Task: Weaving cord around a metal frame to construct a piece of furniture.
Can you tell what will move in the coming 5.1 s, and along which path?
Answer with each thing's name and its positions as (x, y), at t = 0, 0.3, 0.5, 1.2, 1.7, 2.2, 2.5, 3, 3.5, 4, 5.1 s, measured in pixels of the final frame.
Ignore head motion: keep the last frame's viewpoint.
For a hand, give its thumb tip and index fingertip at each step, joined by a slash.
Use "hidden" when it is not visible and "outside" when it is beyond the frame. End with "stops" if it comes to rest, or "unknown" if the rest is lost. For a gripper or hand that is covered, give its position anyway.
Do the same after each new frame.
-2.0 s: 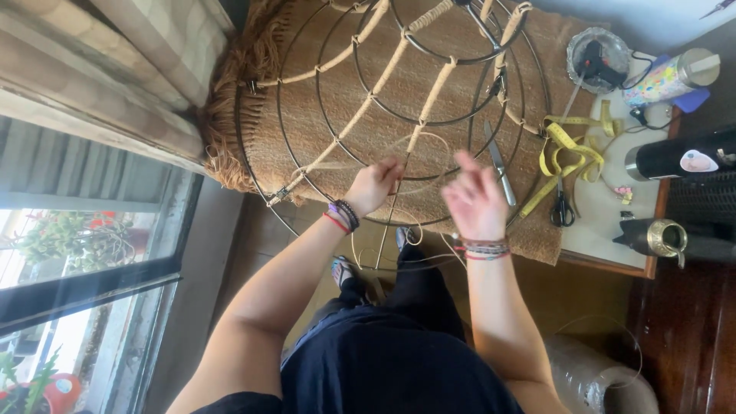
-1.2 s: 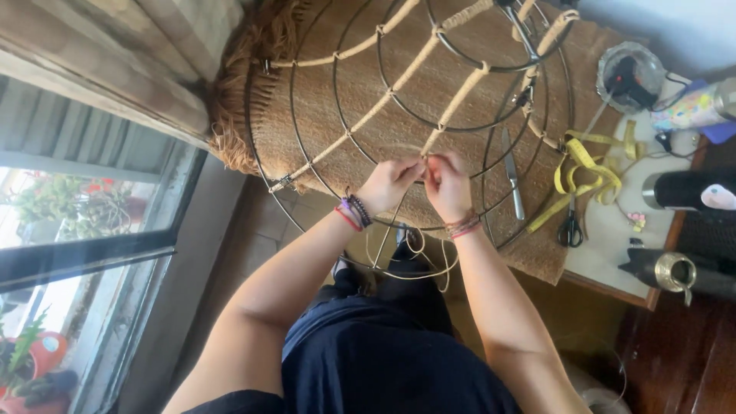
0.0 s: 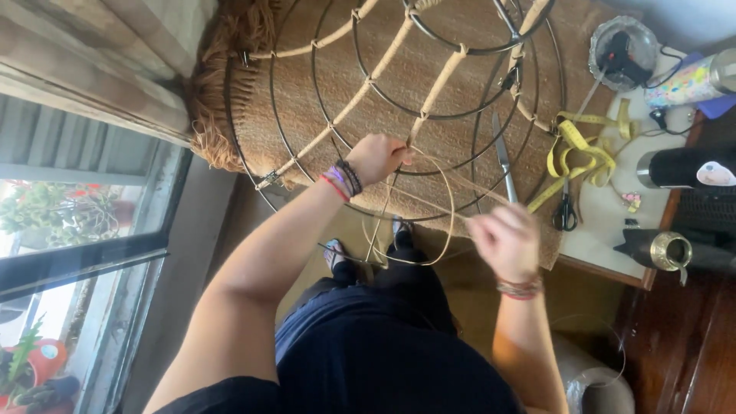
thin beige weaving cord: (423, 195) (417, 197) (392, 211) (396, 164) (404, 169) (419, 201) (417, 200) (384, 193) (389, 207) (394, 190) (396, 167)
left hand: (413, 156)/(407, 160) (406, 152)/(404, 159) (401, 152)/(402, 154) (384, 131)/(379, 121) (408, 125)/(404, 124) (408, 157)/(406, 162) (403, 154)/(403, 158) (397, 168)/(392, 166) (393, 183)/(380, 174) (380, 167)/(381, 167) (395, 133)/(394, 133)
right hand: (468, 221)/(470, 227) (482, 214)/(489, 222) (414, 188)/(410, 184) (417, 157)/(426, 140) (425, 159)/(424, 161) (446, 232)/(455, 238) (470, 231)/(482, 242) (434, 133)/(422, 130) (410, 157)/(406, 147) (424, 212)/(426, 214) (419, 162)/(421, 166)

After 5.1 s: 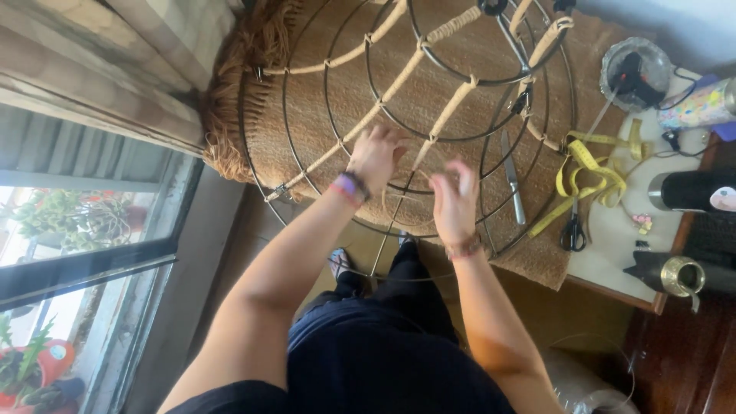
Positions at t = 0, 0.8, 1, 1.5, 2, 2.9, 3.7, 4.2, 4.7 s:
thin beige weaving cord: (405, 184) (434, 208) (434, 218) (403, 200) (412, 211) (394, 193) (398, 195) (405, 202) (403, 194)
left hand: (404, 151)/(404, 150) (419, 177)/(408, 182) (412, 174)/(408, 182) (395, 176)/(394, 180) (392, 178)/(389, 180) (387, 179)/(380, 185) (386, 183)/(383, 190) stops
right hand: (428, 180)/(430, 184) (430, 253)/(433, 257) (453, 256)/(454, 255) (410, 184)/(417, 184) (421, 250)/(421, 255) (431, 191)/(440, 174) (427, 182)/(437, 160) (403, 254)/(408, 260) (435, 161)/(413, 148)

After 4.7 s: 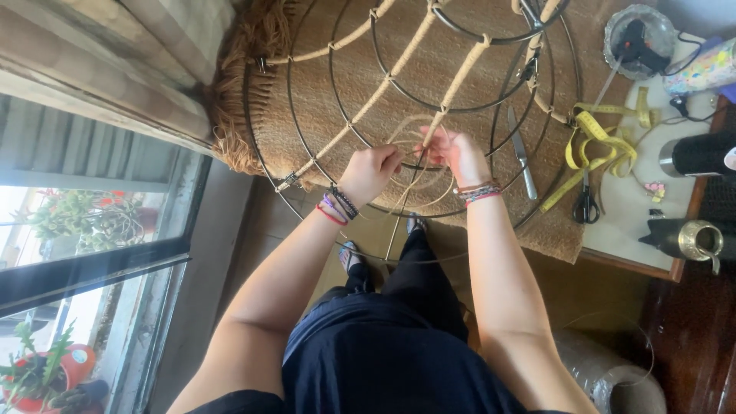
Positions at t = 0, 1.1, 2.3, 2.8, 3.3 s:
thin beige weaving cord: (416, 170) (408, 194) (430, 189) (408, 180) (412, 144)
right hand: (447, 134)/(424, 124) (427, 161)/(422, 152) (453, 214)/(450, 225) (444, 151)/(451, 141) (418, 218)/(418, 202)

